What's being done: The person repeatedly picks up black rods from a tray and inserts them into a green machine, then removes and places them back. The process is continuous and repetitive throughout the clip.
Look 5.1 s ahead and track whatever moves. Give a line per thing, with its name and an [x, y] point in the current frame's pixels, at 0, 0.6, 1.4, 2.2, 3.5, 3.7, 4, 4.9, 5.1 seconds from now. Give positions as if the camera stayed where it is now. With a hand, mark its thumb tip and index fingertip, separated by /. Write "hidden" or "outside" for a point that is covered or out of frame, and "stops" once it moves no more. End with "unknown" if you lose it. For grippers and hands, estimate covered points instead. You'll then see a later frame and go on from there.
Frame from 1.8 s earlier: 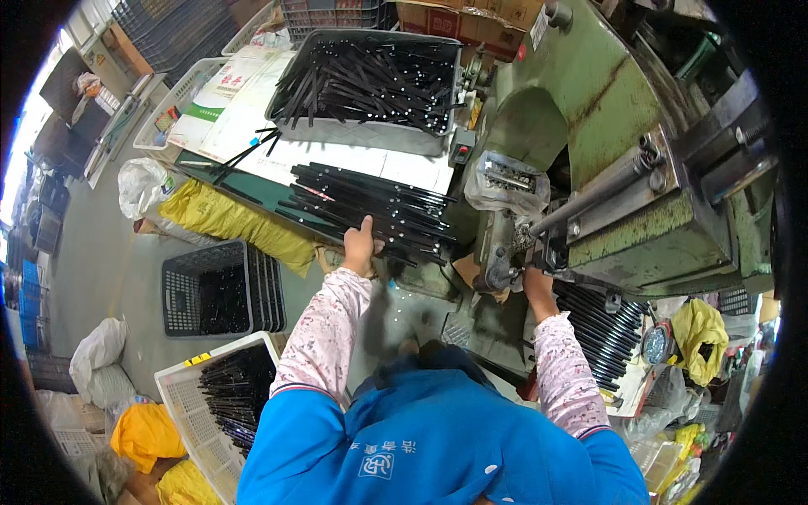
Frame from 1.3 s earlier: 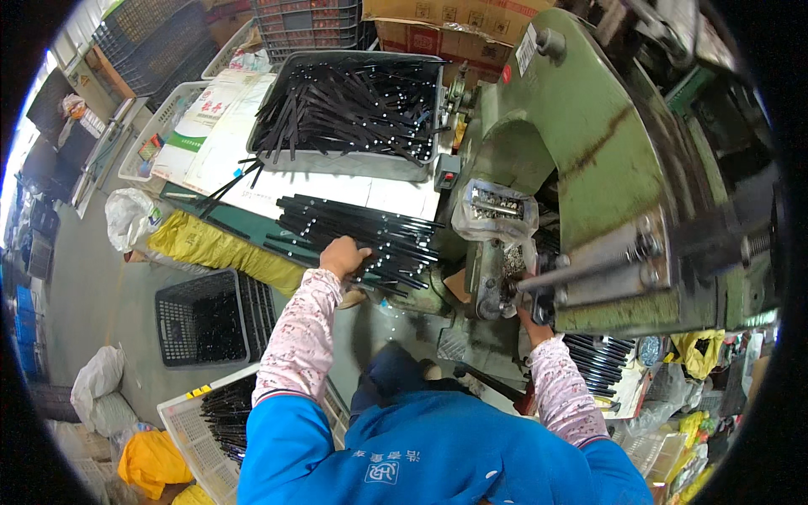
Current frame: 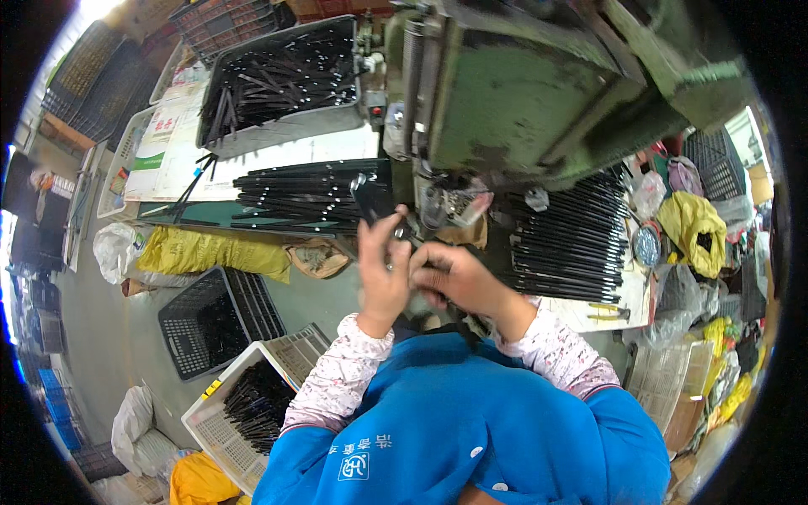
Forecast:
black hinged strip linkage: [389, 230] [399, 205] [402, 243] [403, 235] [442, 225] [389, 221] [345, 209] [350, 209] [352, 209]
black metal rod: hidden hidden [554, 297] [483, 240] [494, 234] [416, 221] [378, 204] stops
left hand: [398, 242]/[385, 216] [413, 187]/[411, 196] [386, 230]/[381, 244] [377, 212]/[384, 221] [488, 241]/[495, 256] [425, 227]/[431, 237] [357, 201]/[371, 194] [365, 201]/[373, 200] [366, 203]/[374, 200]
right hand: [416, 274]/[415, 276] [460, 226]/[458, 222] [531, 298]/[532, 291] [454, 247]/[459, 231] [474, 227]/[477, 218] [462, 204]/[468, 195] [469, 196]/[467, 180] [450, 217]/[451, 201] [454, 225]/[463, 210]

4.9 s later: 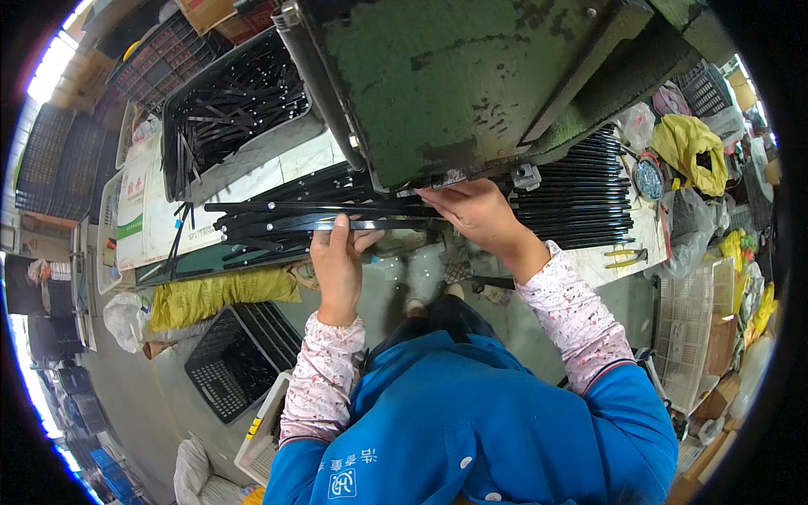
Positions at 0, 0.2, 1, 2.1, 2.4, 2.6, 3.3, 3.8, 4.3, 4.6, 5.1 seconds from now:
black hinged strip linkage: [331, 223] [332, 223] [332, 209] [326, 218] [314, 226] [316, 229] [316, 229] [320, 228] [330, 217] [352, 242] [360, 256]
black metal rod: [347, 208] [349, 209] [350, 191] hidden hidden hidden hidden hidden hidden hidden hidden
black metal rod: hidden hidden hidden hidden hidden [569, 209] [374, 239] [366, 224] [374, 217] [370, 245] [372, 256]
left hand: [339, 216]/[348, 211] [340, 218]/[348, 211] [374, 205]/[377, 198] [359, 211]/[365, 200] [351, 213]/[362, 205] [387, 235]/[397, 231] [413, 253]/[417, 253] [391, 220]/[391, 202] [382, 206]/[376, 189] [362, 228]/[370, 249] [369, 230]/[372, 216]
right hand: [433, 207]/[428, 190] [438, 215]/[443, 198] [453, 183]/[456, 182] [417, 211]/[412, 195] [464, 221]/[464, 208] [522, 212]/[522, 208] [466, 216]/[470, 196] [442, 194]/[442, 175] [444, 188]/[441, 166] [451, 178]/[453, 159] [452, 187]/[458, 183]

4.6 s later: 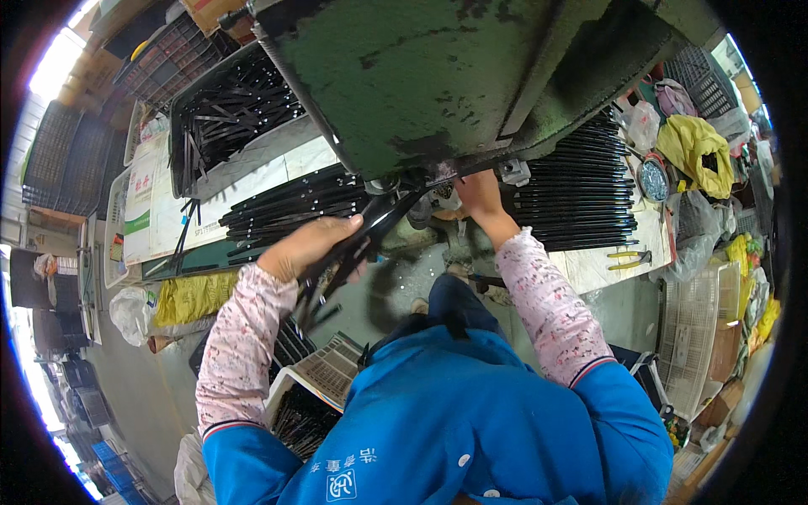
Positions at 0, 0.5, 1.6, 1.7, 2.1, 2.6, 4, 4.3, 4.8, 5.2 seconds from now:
black hinged strip linkage: [353, 240] [360, 254] [363, 213] [368, 213] [373, 207] [375, 191] [265, 175] stops
black metal rod: [369, 242] [369, 253] [356, 232] [361, 233] [370, 224] [366, 200] hidden hidden hidden hidden
black hinged strip linkage: hidden hidden hidden hidden hidden hidden hidden hidden [317, 188] [425, 225]
left hand: [361, 226]/[369, 246] [367, 227]/[370, 214] [358, 212]/[351, 204] [360, 212]/[354, 204] [362, 202]/[362, 193] [374, 183]/[382, 184] [268, 148]/[272, 126] [277, 134]/[276, 124] [325, 160]/[319, 160] [395, 160]/[403, 161]
right hand: [453, 177]/[455, 158] [455, 187]/[461, 183] [429, 226]/[431, 201] [432, 227]/[433, 204] [438, 205]/[440, 189] [464, 171]/[465, 159] [470, 176]/[468, 172] [476, 182]/[476, 173] [460, 197]/[465, 189] [450, 197]/[452, 195]

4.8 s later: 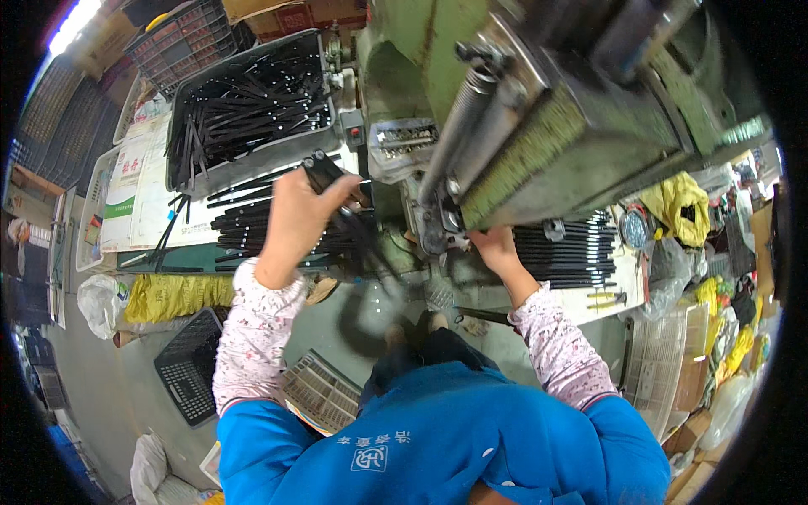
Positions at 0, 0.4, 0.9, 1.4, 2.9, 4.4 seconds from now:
black hinged strip linkage: [343, 208] [437, 256] [414, 268] [390, 285] [435, 249] [335, 237]
black metal rod: hidden hidden hidden [554, 223] [506, 271] [365, 227]
left hand: [357, 182]/[348, 180] [425, 194]/[429, 195] [398, 220]/[399, 227] [384, 253]/[382, 269] [475, 264]/[490, 272] [345, 230]/[357, 231]
right hand: [464, 233]/[469, 225] [463, 233]/[463, 231] [428, 219]/[427, 229] [493, 225]/[491, 213] [472, 252]/[478, 240] [447, 226]/[438, 212]

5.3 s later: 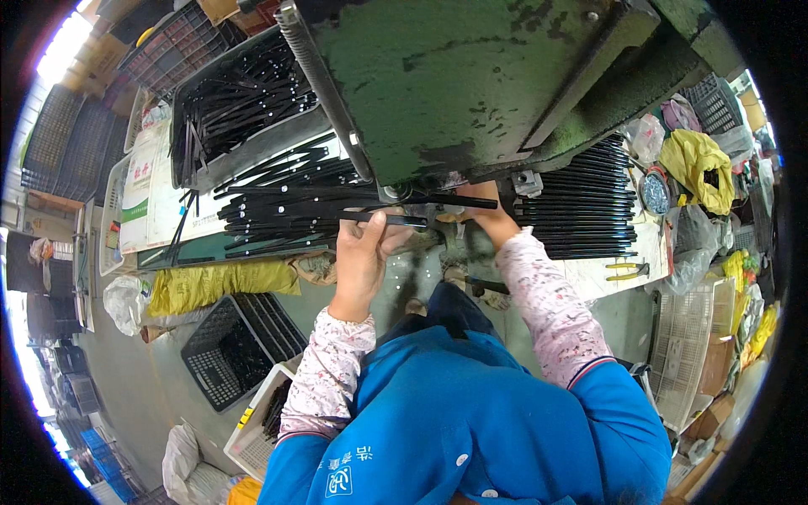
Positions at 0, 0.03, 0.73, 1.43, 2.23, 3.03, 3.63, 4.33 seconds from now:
black hinged strip linkage: [335, 210] [333, 210] [332, 214] [337, 222] [326, 217] [326, 217] [326, 217] [374, 281]
black metal rod: hidden hidden hidden hidden [563, 223] [365, 227] [366, 220] [388, 293]
left hand: [378, 213]/[381, 211] [377, 212]/[380, 211] [379, 204]/[378, 202] [376, 208]/[388, 210] [414, 241]/[416, 235] [327, 232]/[332, 228] [380, 211]/[387, 235] [394, 275]/[392, 271]
right hand: [457, 187]/[457, 174] [457, 187]/[457, 176] [457, 183]/[455, 175] [423, 195]/[427, 197] [491, 226]/[493, 226] [476, 185]/[477, 157] [457, 171]/[450, 148] [462, 215]/[456, 213]

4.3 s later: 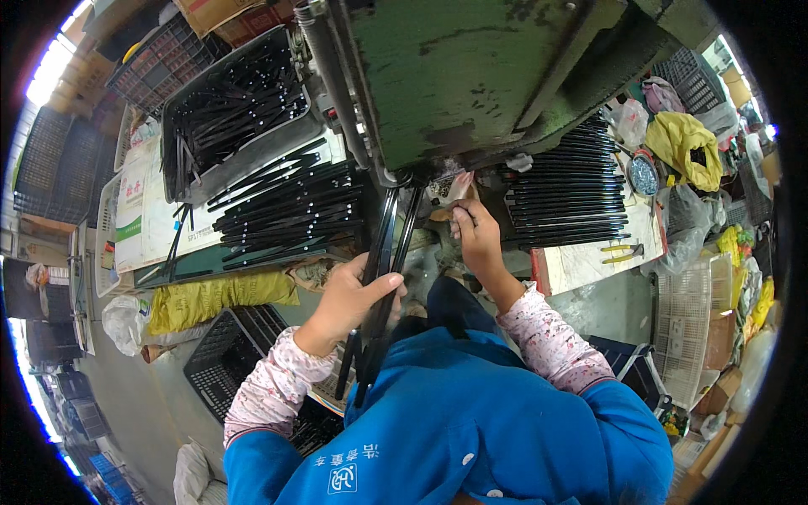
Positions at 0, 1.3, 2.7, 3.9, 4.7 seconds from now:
black hinged strip linkage: [376, 278] [357, 206] [285, 210] hidden hidden
black metal rod: [391, 288] [351, 228] [286, 218] hidden hidden
black hinged strip linkage: hidden hidden hidden [380, 244] [415, 234]
left hand: [397, 269]/[394, 267] [384, 214]/[377, 204] [279, 192]/[293, 206] [353, 258]/[351, 248] [350, 177]/[361, 174]
right hand: [458, 209]/[452, 207] [439, 214]/[438, 200] [461, 176]/[462, 166] [463, 231]/[464, 223] [441, 201]/[439, 192]

